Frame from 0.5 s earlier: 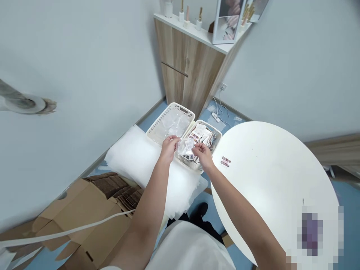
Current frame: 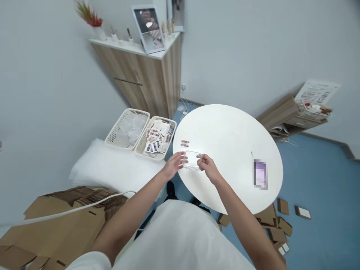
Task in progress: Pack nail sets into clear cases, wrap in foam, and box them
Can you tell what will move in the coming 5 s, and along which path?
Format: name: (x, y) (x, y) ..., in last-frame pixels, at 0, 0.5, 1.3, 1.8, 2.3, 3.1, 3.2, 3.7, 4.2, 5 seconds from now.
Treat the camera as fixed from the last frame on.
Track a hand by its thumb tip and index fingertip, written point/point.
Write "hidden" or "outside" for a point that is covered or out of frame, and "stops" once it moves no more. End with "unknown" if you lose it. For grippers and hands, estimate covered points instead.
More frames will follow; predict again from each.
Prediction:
clear plastic hinged case: (192, 160) (239, 179) (235, 181) (232, 183) (237, 182) (244, 179) (244, 179) (244, 177) (245, 175) (248, 180)
left hand: (182, 155)/(185, 154) (233, 181)/(231, 176) (236, 169)/(231, 159) (226, 194)/(231, 173) (233, 192)/(233, 170) (246, 191)/(240, 168) (247, 191)/(241, 168) (247, 189)/(240, 167) (248, 186)/(241, 166) (241, 190)/(240, 160)
right hand: (200, 164)/(198, 159) (251, 179)/(245, 173) (245, 178)/(240, 173) (241, 187)/(241, 180) (242, 195)/(244, 184) (248, 191)/(248, 179) (247, 190)/(247, 178) (246, 188)/(248, 176) (246, 187)/(249, 176) (249, 191)/(251, 171)

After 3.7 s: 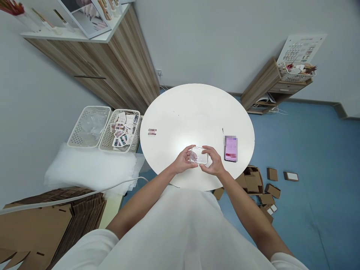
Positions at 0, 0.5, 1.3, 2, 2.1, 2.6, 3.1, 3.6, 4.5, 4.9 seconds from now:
clear plastic hinged case: (199, 155) (198, 153) (197, 158) (196, 158) (195, 158) (195, 158) (197, 152) (197, 152) (195, 148) (196, 146)
left hand: (198, 166)/(196, 146) (197, 164)/(195, 145) (194, 168)/(189, 139) (196, 170)/(196, 147) (196, 170)/(197, 148) (196, 170)/(197, 149) (193, 161)/(194, 145) (191, 157)/(192, 152) (190, 159)/(189, 152) (190, 155)/(191, 148)
right hand: (201, 165)/(202, 154) (198, 165)/(203, 153) (199, 168)/(199, 148) (199, 170)/(199, 157) (199, 170)/(199, 157) (199, 169)/(198, 156) (202, 157)/(203, 149) (203, 153)/(202, 148) (202, 157)/(202, 150) (202, 153)/(201, 147)

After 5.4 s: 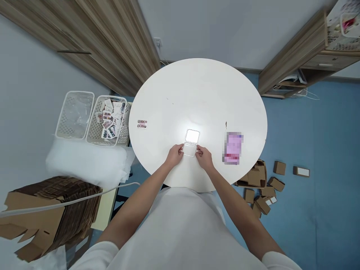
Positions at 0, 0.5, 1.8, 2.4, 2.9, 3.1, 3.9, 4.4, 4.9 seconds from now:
card of pink press-on nails: (142, 124) (142, 124) (142, 125) (142, 125) (146, 130) (150, 136) (187, 158) (189, 150) (190, 150)
left hand: (181, 153)/(184, 146) (177, 156)/(181, 146) (139, 130)/(140, 121) (137, 129)/(139, 120) (142, 136)/(143, 123) (147, 142)/(148, 128) (181, 165)/(185, 151) (184, 156)/(187, 145) (184, 156)/(188, 144)
right hand: (197, 154)/(196, 146) (198, 159)/(199, 146) (149, 130)/(150, 120) (150, 130)/(149, 121) (151, 137)/(153, 122) (155, 144)/(157, 129) (191, 167)/(193, 153) (193, 158)/(195, 146) (193, 157)/(196, 146)

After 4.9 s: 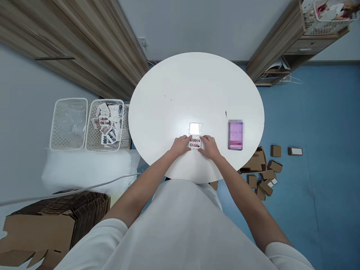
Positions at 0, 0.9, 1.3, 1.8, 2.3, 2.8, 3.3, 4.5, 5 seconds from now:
clear plastic hinged case: (195, 136) (195, 136) (194, 138) (198, 147) (198, 153) (189, 153) (184, 164) (204, 154) (201, 155)
card of pink press-on nails: (195, 143) (195, 142) (194, 144) (198, 153) (197, 160) (187, 163) (183, 167) (204, 155) (201, 156)
left hand: (190, 149)/(192, 137) (187, 146)/(184, 139) (187, 148)/(187, 140) (193, 154)/(193, 150) (191, 161)/(190, 155) (180, 163)/(182, 157) (176, 166)/(178, 158) (199, 162)/(196, 151) (196, 161)/(192, 149)
right hand: (199, 149)/(200, 138) (205, 145)/(205, 136) (202, 146)/(200, 139) (206, 155)/(206, 146) (207, 147)/(203, 146) (200, 147)/(198, 146) (195, 165)/(193, 159) (212, 160)/(213, 149) (208, 166)/(206, 146)

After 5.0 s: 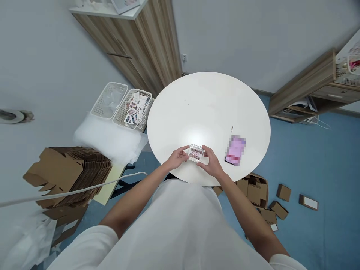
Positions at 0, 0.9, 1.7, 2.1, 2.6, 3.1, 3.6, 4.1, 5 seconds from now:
clear plastic hinged case: (195, 153) (156, 134) (158, 124) stops
card of pink press-on nails: (195, 154) (155, 134) (157, 125) stops
white foam sheet: (108, 140) (108, 140) (108, 140) (108, 140) (108, 140) (108, 140) (109, 137) (103, 137) (110, 149)
left hand: (189, 157)/(190, 147) (151, 141)/(155, 127) (153, 130)/(154, 118) (152, 130)/(153, 117) (144, 134)/(142, 124) (117, 163)/(112, 160) (113, 159)/(113, 159) (98, 155)/(105, 156) (97, 158)/(98, 154)
right hand: (198, 164)/(202, 147) (156, 141)/(159, 128) (159, 130)/(164, 117) (160, 132)/(166, 117) (165, 141)/(163, 132) (138, 150)/(135, 149) (112, 161)/(111, 155) (108, 151)/(108, 150) (122, 142)/(123, 142)

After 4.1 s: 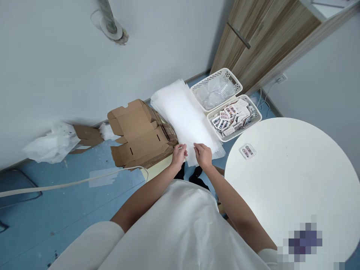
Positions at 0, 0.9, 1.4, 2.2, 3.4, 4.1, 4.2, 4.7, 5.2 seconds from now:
card of pink press-on nails: (247, 151) (247, 151) (247, 151) (247, 151) (247, 151) (247, 151) (247, 151) (247, 151) (256, 174)
white foam sheet: (187, 122) (190, 141) (192, 154) (259, 202) (259, 192) stops
left hand: (185, 146)/(185, 146) (191, 156)/(186, 145) (186, 162)/(185, 153) (254, 187)/(257, 179) (256, 204)/(263, 194) (252, 204)/(259, 193) (251, 203)/(258, 190) (241, 147)/(238, 142) (245, 151)/(243, 151)
right hand: (195, 148)/(192, 144) (218, 155)/(214, 151) (209, 148)/(209, 146) (302, 239)/(322, 235) (257, 219)/(267, 212) (260, 219)/(270, 212) (262, 218)/(272, 211) (251, 169)/(253, 161) (252, 169)/(254, 161)

